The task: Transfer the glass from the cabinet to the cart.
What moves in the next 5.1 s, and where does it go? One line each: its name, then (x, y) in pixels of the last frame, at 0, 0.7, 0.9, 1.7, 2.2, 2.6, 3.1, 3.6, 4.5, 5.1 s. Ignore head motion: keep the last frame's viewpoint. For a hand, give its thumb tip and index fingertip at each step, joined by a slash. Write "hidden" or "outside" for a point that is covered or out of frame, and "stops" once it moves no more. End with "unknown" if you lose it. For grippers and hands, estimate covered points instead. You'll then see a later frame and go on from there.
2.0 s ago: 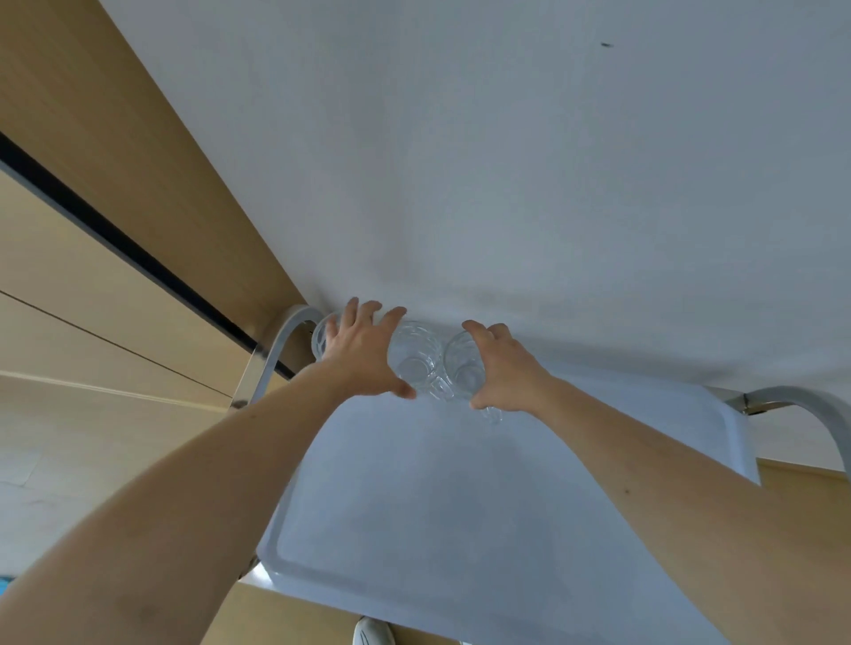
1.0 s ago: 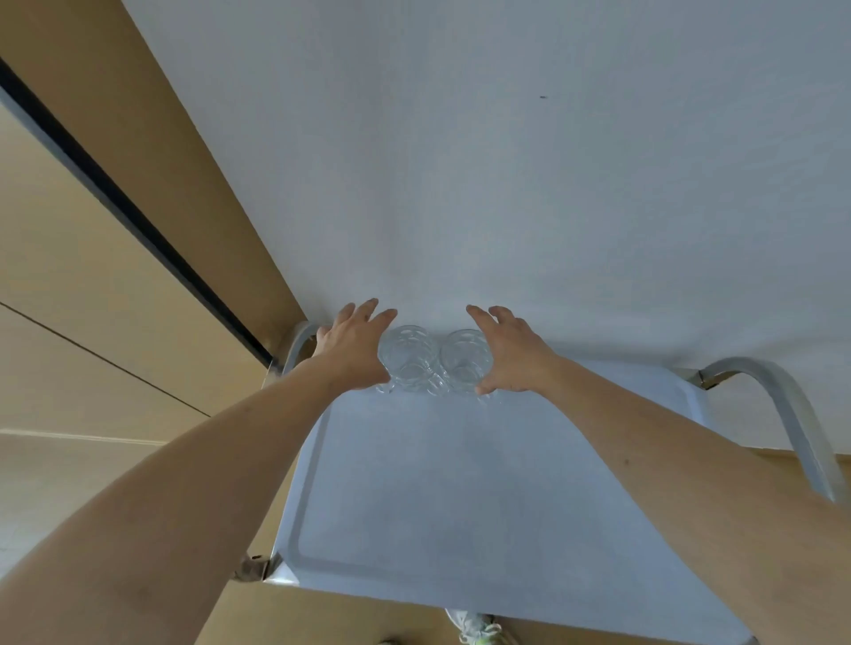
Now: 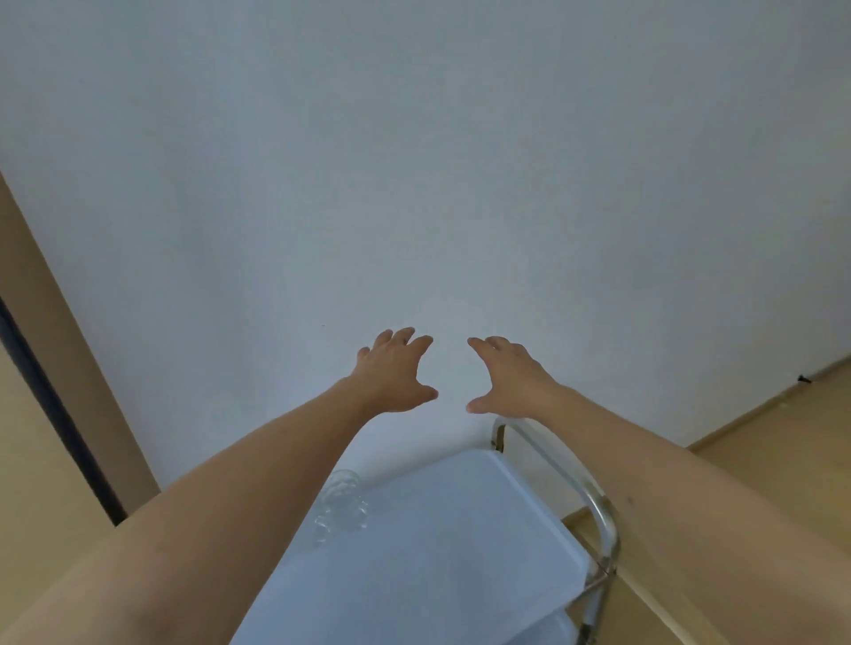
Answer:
left hand: (433, 391)/(425, 333) outside/(835, 228) outside outside outside outside outside outside unknown
right hand: (467, 406)/(472, 335) outside outside outside outside outside outside outside unknown

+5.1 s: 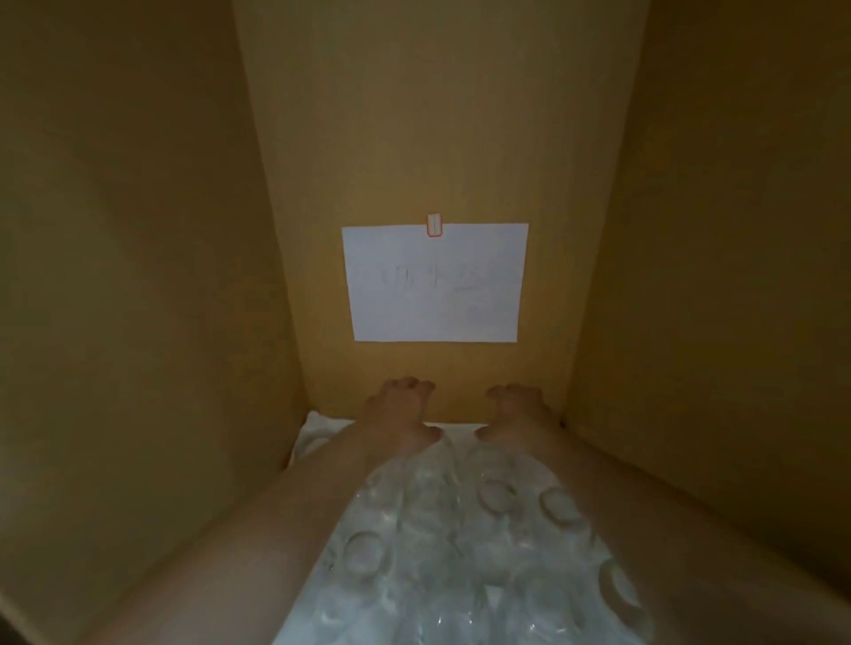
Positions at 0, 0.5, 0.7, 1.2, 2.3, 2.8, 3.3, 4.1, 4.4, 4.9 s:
dimpled glass mug with handle: (319, 452) (315, 447) (314, 445) (310, 441) (296, 381) (309, 364) (282, 471) hidden hidden hidden
tall smooth glass tumbler: hidden hidden hidden (445, 410) (465, 367) (509, 353) (581, 424) hidden hidden hidden
left hand: (442, 429)/(430, 379) (428, 412)/(418, 373) (406, 409)/(405, 373) (325, 440)/(344, 413) (329, 388)/(342, 342) (349, 345)/(341, 335) (354, 402)/(368, 400) unknown
right hand: (476, 432)/(489, 394) (506, 430)/(498, 396) (502, 412)/(488, 400) (451, 418)/(436, 388) (459, 387)/(462, 339) (481, 377)/(564, 367) (536, 465)/(685, 443) unknown

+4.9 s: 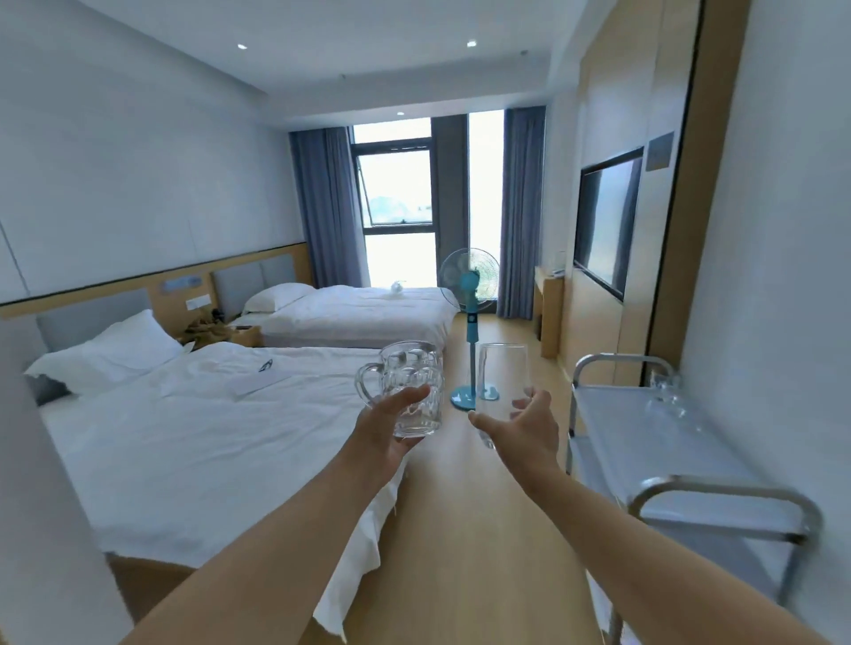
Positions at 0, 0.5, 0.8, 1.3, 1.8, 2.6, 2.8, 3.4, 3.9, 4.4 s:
dimpled glass mug with handle: (410, 388) (440, 374) (472, 374) (514, 363) (530, 361) (569, 366) (586, 380) (641, 398) (667, 412) (666, 421)
tall smooth glass tumbler: (504, 390) (516, 393) (536, 388) (566, 381) (577, 380) (603, 399) (618, 408) (675, 432) (699, 445) (696, 448)
left hand: (435, 396)/(429, 386) (454, 379)/(456, 373) (482, 377)/(483, 375) (524, 364)/(523, 364) (538, 355)/(539, 364) (574, 364)/(578, 373) (590, 376)/(594, 387) (640, 395)/(642, 404) (661, 418)/(665, 411) (659, 427)/(664, 417)
right hand: (469, 412)/(522, 391) (485, 405)/(535, 396) (509, 403)/(549, 392) (543, 388)/(582, 379) (555, 387)/(590, 380) (582, 396)/(620, 403) (596, 403)/(636, 414) (648, 422)/(689, 442) (672, 435)/(711, 454) (668, 439)/(705, 455)

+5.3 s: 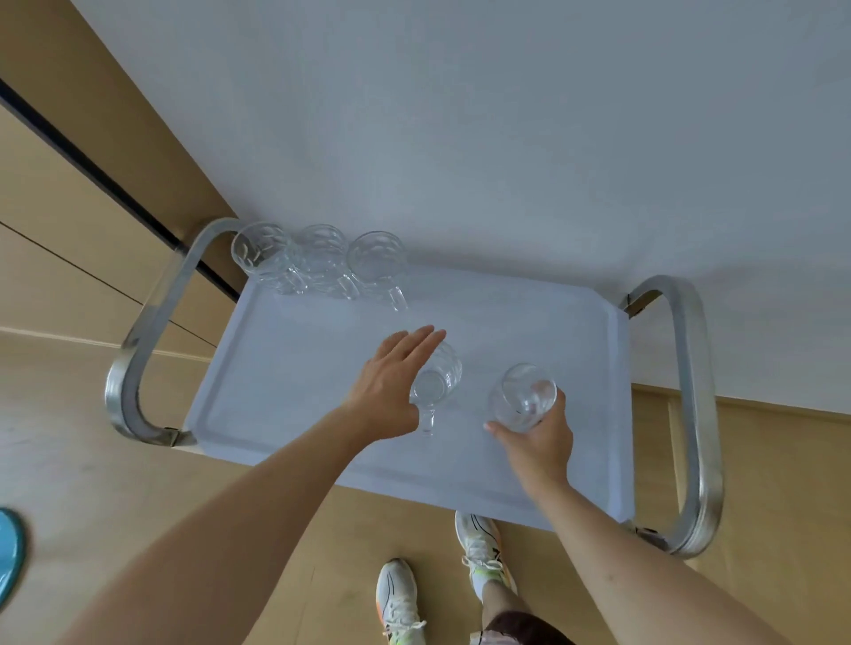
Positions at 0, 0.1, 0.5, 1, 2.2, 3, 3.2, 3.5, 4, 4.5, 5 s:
dimpled glass mug with handle: (433, 376) (435, 374) (463, 327) (446, 279) (446, 272) stops
tall smooth glass tumbler: (521, 398) (523, 395) (529, 386) (529, 387) (530, 386) (485, 374) (433, 390) (366, 411) (313, 479) (306, 587) (315, 548)
left hand: (408, 405)/(435, 330) (412, 400)/(443, 335) (460, 353)/(462, 291) (452, 302)/(436, 245) (387, 283)/(394, 227) (387, 303)/(379, 243) (356, 331)/(350, 270) (309, 371)/(304, 311) (265, 463)/(257, 406) (247, 603)/(238, 538) (286, 542)/(274, 494)
right hand: (485, 423)/(534, 387) (486, 421)/(536, 385) (491, 414)/(539, 373) (490, 414)/(538, 369) (493, 411)/(541, 372) (450, 404)/(499, 366) (405, 419)/(445, 377) (347, 436)/(388, 403) (289, 508)/(346, 460) (286, 620)/(339, 564) (300, 573)/(338, 529)

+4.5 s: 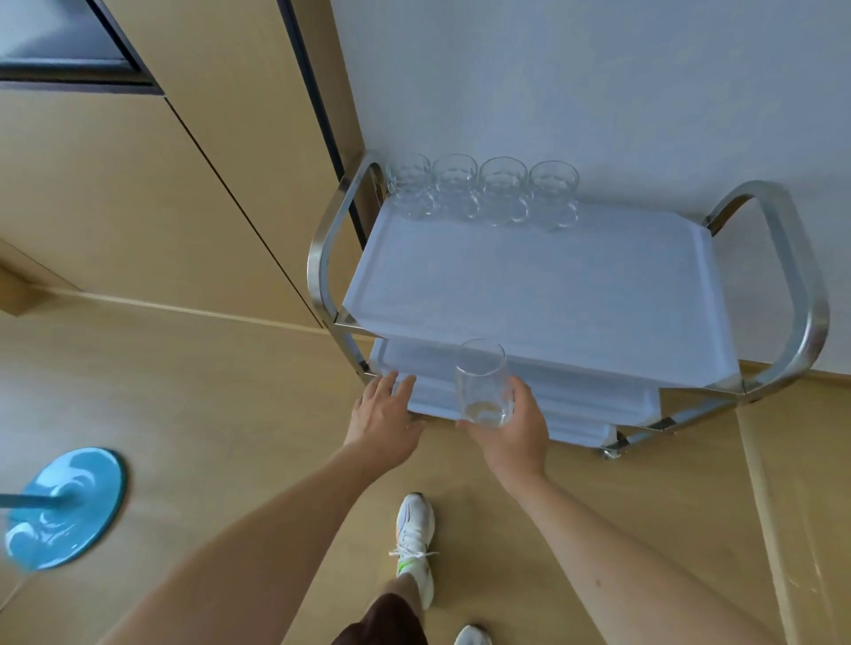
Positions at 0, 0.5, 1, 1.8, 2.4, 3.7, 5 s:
tall smooth glass tumbler: (483, 383) (460, 395) (447, 363) (450, 305) (441, 272) (438, 271) hidden
left hand: (420, 415)/(407, 370) (422, 408)/(410, 371) (423, 375)/(415, 349) (432, 344)/(430, 329) (434, 338)/(430, 327) (433, 340)/(429, 328) (436, 414)/(433, 380)
right hand: (458, 422)/(498, 383) (441, 424)/(472, 390) (430, 382)/(459, 354) (433, 324)/(462, 302) (425, 287)/(453, 265) (438, 309)/(454, 288) (462, 414)/(481, 394)

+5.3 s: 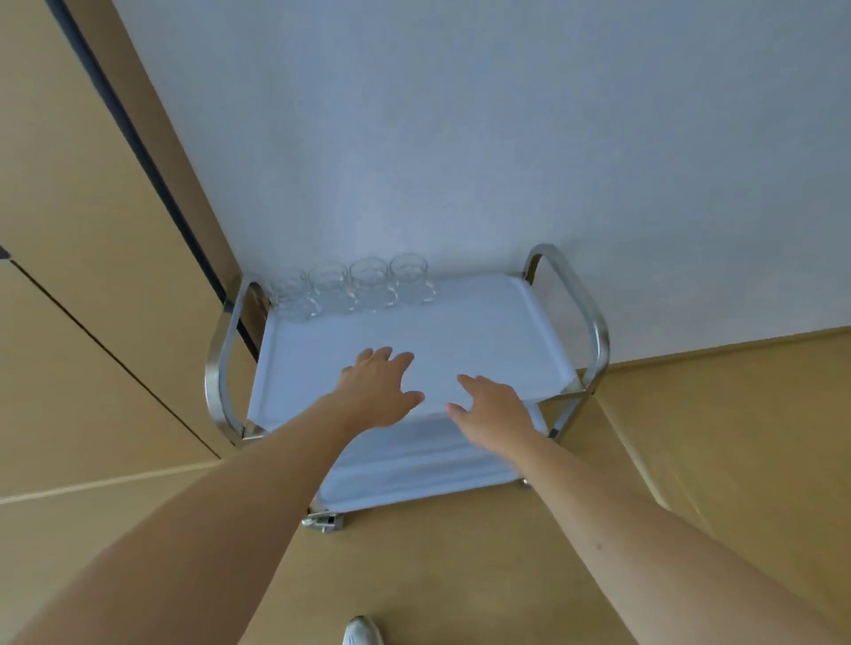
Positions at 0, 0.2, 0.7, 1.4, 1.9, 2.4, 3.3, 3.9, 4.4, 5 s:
left hand: (419, 391)/(407, 349) (493, 304)/(488, 252) (844, 73)/outside unknown
right hand: (448, 397)/(461, 369) (517, 314)/(531, 282) outside unknown

